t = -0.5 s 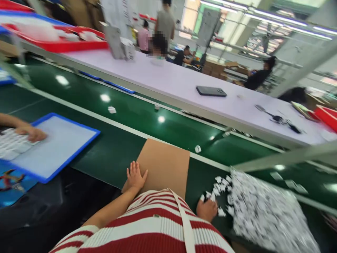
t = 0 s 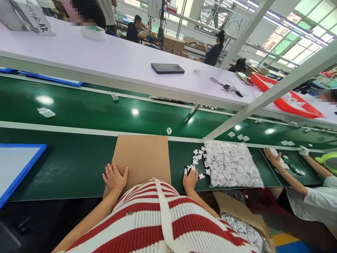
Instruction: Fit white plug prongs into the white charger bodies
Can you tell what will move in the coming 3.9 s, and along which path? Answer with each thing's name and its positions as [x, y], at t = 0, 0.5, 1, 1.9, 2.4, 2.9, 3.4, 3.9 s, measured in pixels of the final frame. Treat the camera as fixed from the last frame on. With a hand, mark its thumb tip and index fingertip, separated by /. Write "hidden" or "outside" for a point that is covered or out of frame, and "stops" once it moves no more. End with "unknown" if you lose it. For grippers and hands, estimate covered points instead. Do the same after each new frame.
white charger body: [169, 131] [169, 131] [165, 141] [156, 161] stops
white plug prong insert: hidden [190, 164] [184, 157] [160, 162] stops
left hand: [125, 168]/[113, 165] [157, 141]/[155, 133] unknown
right hand: [188, 173]/[188, 170] [189, 167]/[188, 167] [184, 160]/[184, 159] [165, 165]/[162, 165] stops

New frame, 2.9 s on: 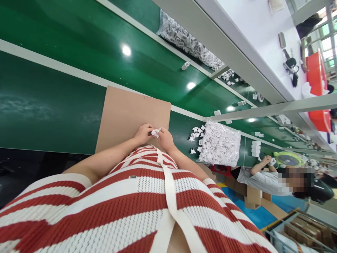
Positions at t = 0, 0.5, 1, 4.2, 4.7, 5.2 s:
white charger body: [153, 133] [152, 133] [153, 132] [102, 60] stops
white plug prong insert: [156, 133] [155, 133] [155, 132] [98, 55] stops
left hand: [155, 135]/[156, 133] [155, 135]/[156, 132] [155, 135]/[155, 132] [101, 140]/[92, 132] [121, 135]/[99, 131] [127, 133]/[112, 127]
right hand: [159, 135]/[156, 136] [159, 135]/[156, 136] [159, 135]/[157, 136] [159, 150]/[154, 145] [193, 143]/[193, 138] [188, 139]/[188, 134]

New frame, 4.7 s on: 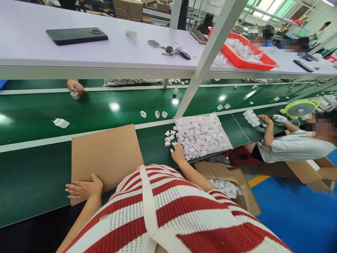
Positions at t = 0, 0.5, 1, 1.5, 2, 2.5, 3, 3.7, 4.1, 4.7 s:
white charger body: [143, 114] [143, 114] [143, 114] [134, 134] [122, 159] [116, 163] [112, 162] [102, 143] [91, 116] [31, 123]
white charger body: [157, 115] [157, 115] [157, 115] [157, 115] [157, 115] [157, 115] [157, 115] [157, 115] [157, 115] [142, 135]
white plug prong insert: hidden [165, 144] [154, 135] [143, 137] [117, 158] [108, 163] [109, 161] [101, 141] [90, 114] [23, 122]
white plug prong insert: hidden hidden hidden hidden hidden hidden hidden hidden [163, 137] [149, 141]
left hand: [94, 175]/[72, 180] [99, 171]/[84, 172] [129, 125]/[125, 116] unknown
right hand: [173, 150]/[172, 145] [166, 148]/[165, 143] [161, 145]/[164, 144] [158, 146]/[161, 146] [140, 157]/[137, 156] [134, 159]/[133, 161] [129, 161]/[129, 160] [142, 153]/[144, 144] [168, 144]/[169, 141] [155, 144]/[157, 141]

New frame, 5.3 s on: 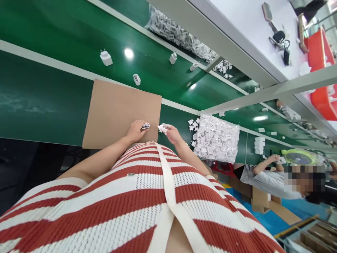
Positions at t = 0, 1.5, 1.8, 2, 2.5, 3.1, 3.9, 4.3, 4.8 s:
white charger body: [145, 126] [139, 128] [139, 124] [131, 86] [112, 57] stops
white charger body: [137, 79] [137, 79] [137, 79] [137, 79] [130, 84] [121, 91] [144, 131] [140, 132] [139, 131]
white plug prong insert: [162, 129] [139, 126] [139, 121] [130, 81] [109, 53] stops
white plug prong insert: hidden hidden hidden hidden [184, 122] [181, 117] [150, 135] [138, 134] [138, 131]
left hand: [147, 129]/[147, 123] [143, 130]/[145, 129] [143, 125]/[144, 123] [136, 93]/[136, 90] [110, 70]/[94, 50] [126, 99]/[117, 89] [148, 132]/[146, 128] stops
right hand: [161, 130]/[163, 125] [144, 129]/[142, 129] [144, 128]/[143, 122] [168, 125]/[173, 120] [184, 129]/[187, 127] [180, 126]/[178, 121] [155, 132]/[150, 128] [148, 130]/[146, 131] [147, 131]/[146, 131]

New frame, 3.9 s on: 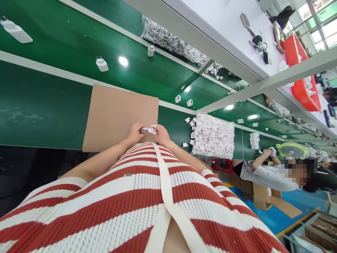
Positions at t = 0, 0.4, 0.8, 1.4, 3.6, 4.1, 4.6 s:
white charger body: [145, 130] [140, 131] [139, 130] [139, 129] [70, 60] [37, 52] [37, 52]
white charger body: [178, 99] [178, 99] [178, 99] [178, 99] [178, 99] [178, 99] [107, 70]
white plug prong insert: [152, 131] [137, 130] [136, 127] [137, 126] [53, 45] [17, 43] [17, 43]
left hand: [148, 133]/[146, 129] [147, 132]/[146, 131] [147, 133]/[146, 131] [147, 133]/[145, 131] [112, 87]/[110, 87] [125, 94]/[117, 82] [125, 85]/[122, 84]
right hand: [155, 133]/[151, 129] [149, 131]/[146, 132] stops

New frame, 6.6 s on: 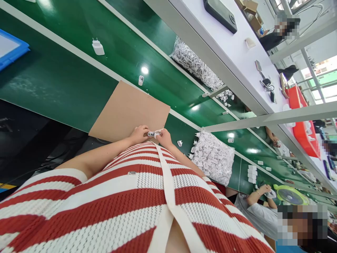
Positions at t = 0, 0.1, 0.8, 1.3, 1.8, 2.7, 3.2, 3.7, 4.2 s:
white charger body: [151, 134] [150, 134] [149, 134] [149, 134] [148, 133] [138, 75] [124, 57] stops
white charger body: [141, 81] [141, 81] [141, 81] [141, 81] [141, 81] [141, 81] [141, 81] [124, 51] [152, 121]
white plug prong insert: [157, 133] [155, 134] [151, 133] [151, 133] [150, 133] [140, 74] [120, 52] stops
white plug prong insert: [180, 143] [180, 143] [180, 143] [180, 143] [180, 143] hidden hidden [167, 140] [163, 138]
left hand: [150, 137]/[151, 133] [150, 136]/[151, 133] [151, 136]/[150, 135] [150, 136]/[151, 134] [150, 136]/[150, 135] [140, 83]/[139, 83] [107, 53]/[89, 43] [126, 85]/[123, 84] [151, 130]/[153, 126]

